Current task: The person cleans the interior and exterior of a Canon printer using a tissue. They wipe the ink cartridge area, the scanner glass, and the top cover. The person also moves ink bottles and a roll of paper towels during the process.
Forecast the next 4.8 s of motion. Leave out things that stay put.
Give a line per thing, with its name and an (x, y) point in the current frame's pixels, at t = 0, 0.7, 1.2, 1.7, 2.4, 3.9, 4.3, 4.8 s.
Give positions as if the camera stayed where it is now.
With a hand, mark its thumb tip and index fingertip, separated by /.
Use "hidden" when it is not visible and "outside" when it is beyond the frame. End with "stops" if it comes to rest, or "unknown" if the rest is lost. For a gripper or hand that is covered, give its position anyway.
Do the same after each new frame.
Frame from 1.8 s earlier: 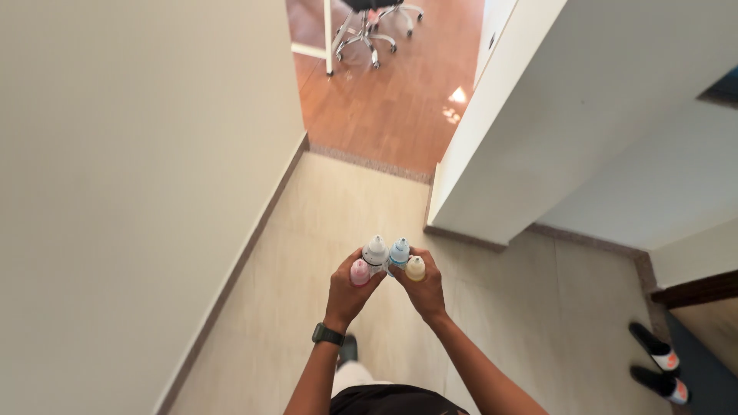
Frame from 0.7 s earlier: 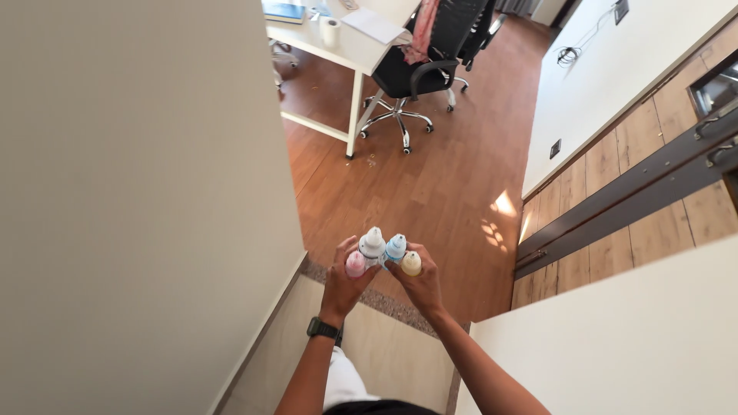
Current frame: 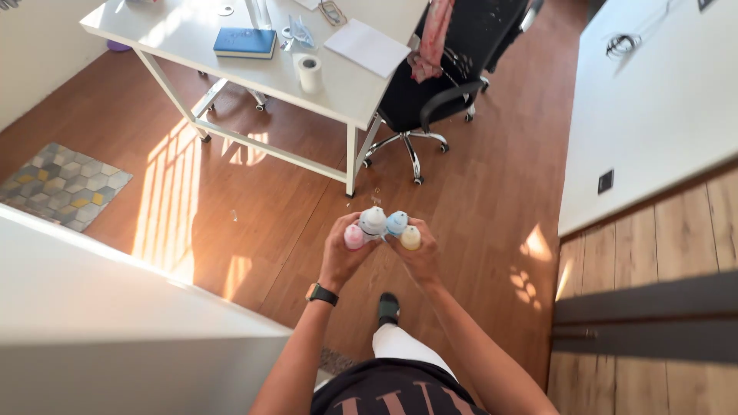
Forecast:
bunch of four ink bottles: (383, 229) (362, 87) (352, 82) (353, 79) (353, 86) (358, 68) (358, 68) hidden
white paper towel roll: (309, 74) (309, 74) (309, 74) (309, 74) (309, 74) (334, 87) (376, 208) outside
left hand: (378, 241)/(363, 214) (359, 91)/(347, 80) (353, 86)/(339, 77) (355, 86)/(341, 77) (354, 95)/(336, 91) (357, 72)/(327, 77) (384, 226)/(373, 220) outside
right hand: (389, 237)/(401, 222) (366, 86)/(373, 76) (354, 76)/(358, 68) (359, 75)/(357, 65) (363, 83)/(371, 76) (340, 82)/(326, 90) (388, 194)/(362, 209) outside

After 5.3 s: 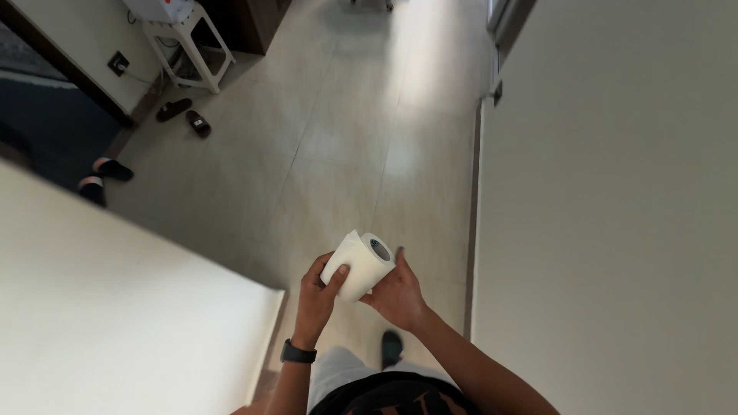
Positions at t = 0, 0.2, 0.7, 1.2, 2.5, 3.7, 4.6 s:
white paper towel roll: (359, 265) (364, 196) (357, 54) outside outside outside outside
left hand: (344, 266)/(343, 253) (353, 191)/(353, 183) (347, 33)/(350, 37) outside outside outside outside
right hand: (401, 251)/(361, 251) (392, 183)/(361, 187) (378, 49)/(352, 60) outside outside outside outside

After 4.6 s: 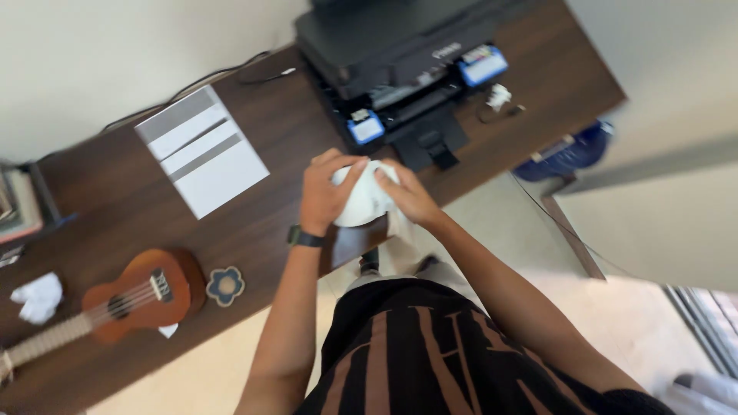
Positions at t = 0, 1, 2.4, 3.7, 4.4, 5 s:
white paper towel roll: (361, 194) (367, 203) (305, 219) stops
crumpled white tissue: hidden (407, 184) (430, 164) (474, 142) (402, 155) (346, 138)
left hand: (363, 164)/(360, 159) (372, 167)/(369, 167) (417, 184)/(386, 166) (468, 155)/(471, 144) (400, 182)/(392, 170) (370, 191)/(367, 185)
right hand: (369, 174)/(361, 174) (373, 165)/(375, 169) (424, 127)/(416, 136) (476, 144)/(466, 141) (410, 155)/(406, 149) (361, 142)/(349, 147)

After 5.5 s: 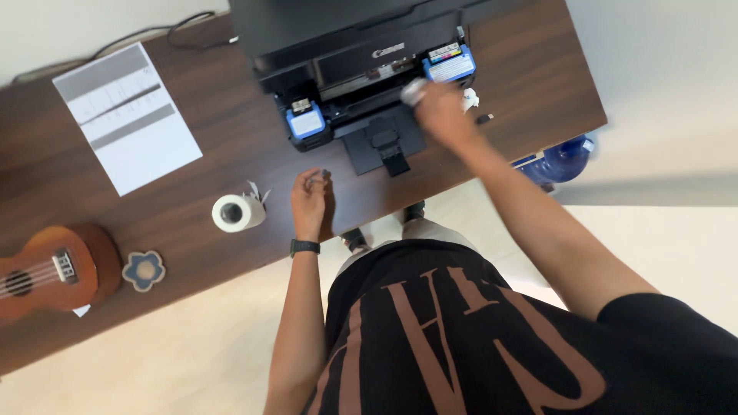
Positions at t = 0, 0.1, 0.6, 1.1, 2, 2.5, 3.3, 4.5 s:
crumpled white tissue: (413, 92) (475, 59) hidden hidden (459, 33) (384, 108) (382, 123) (525, 26)
left hand: (319, 181)/(318, 172) (323, 173)/(323, 164) (380, 124)/(378, 117) (409, 116)/(402, 112) (427, 94)/(426, 76) (320, 151)/(310, 126) (315, 162)/(311, 127) (236, 90)/(225, 72)
right hand: (422, 105)/(423, 95) (467, 73)/(465, 63) (455, 22)/(452, 10) (438, 24)/(442, 17) (457, 28)/(459, 13) (386, 113)/(382, 106) (378, 128)/(377, 121) outside

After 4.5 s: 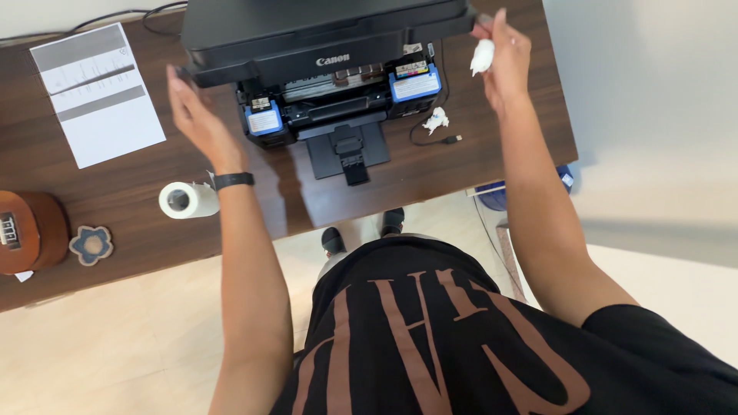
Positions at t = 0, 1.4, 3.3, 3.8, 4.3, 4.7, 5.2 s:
crumpled white tissue: (482, 56) (452, 94) (390, 16) (382, 15) outside (259, 17) (253, 61)
black Canon printer scanner unit: (329, 32) (334, 73) (329, 59) stops
left hand: (176, 84)/(173, 65) (220, 120)/(224, 109) unknown
right hand: (502, 14)/(478, 23) (453, 67)/(444, 71) (395, 23)/(400, 5) (385, 15)/(387, 8) (350, 3)/(345, 3) (266, 19)/(263, 19) (266, 64)/(253, 63)

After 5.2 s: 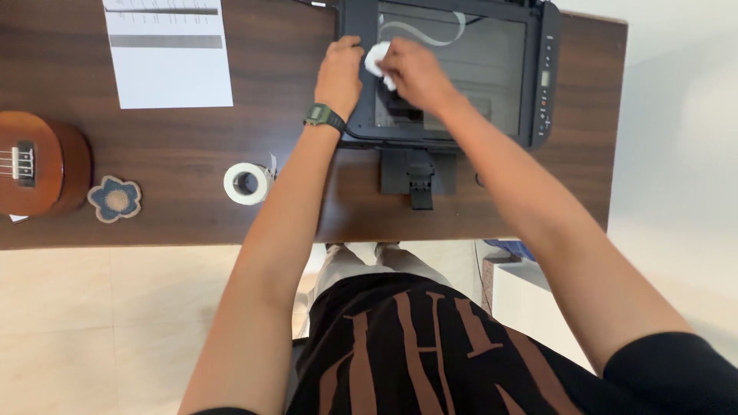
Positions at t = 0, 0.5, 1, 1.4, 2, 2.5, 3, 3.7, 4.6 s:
crumpled white tissue: (379, 62) (419, 113) (446, 106) (358, 136) (421, 92) (522, 54) (392, 47) outside (345, 35)
left hand: (348, 68)/(360, 53) (342, 68)/(357, 50) (342, 65)/(355, 47) (341, 64)/(355, 48) (343, 72)/(358, 51) (367, 66)/(362, 51) (375, 67)/(374, 46) (363, 73)/(371, 46) (313, 76)/(321, 56)
right hand: (391, 70)/(379, 65) (446, 124)/(431, 116) (454, 114)/(449, 109) (369, 128)/(364, 119) (428, 103)/(426, 95) (527, 53)/(525, 50) (412, 52)/(406, 43) (466, 1)/outside (355, 38)/(347, 33)

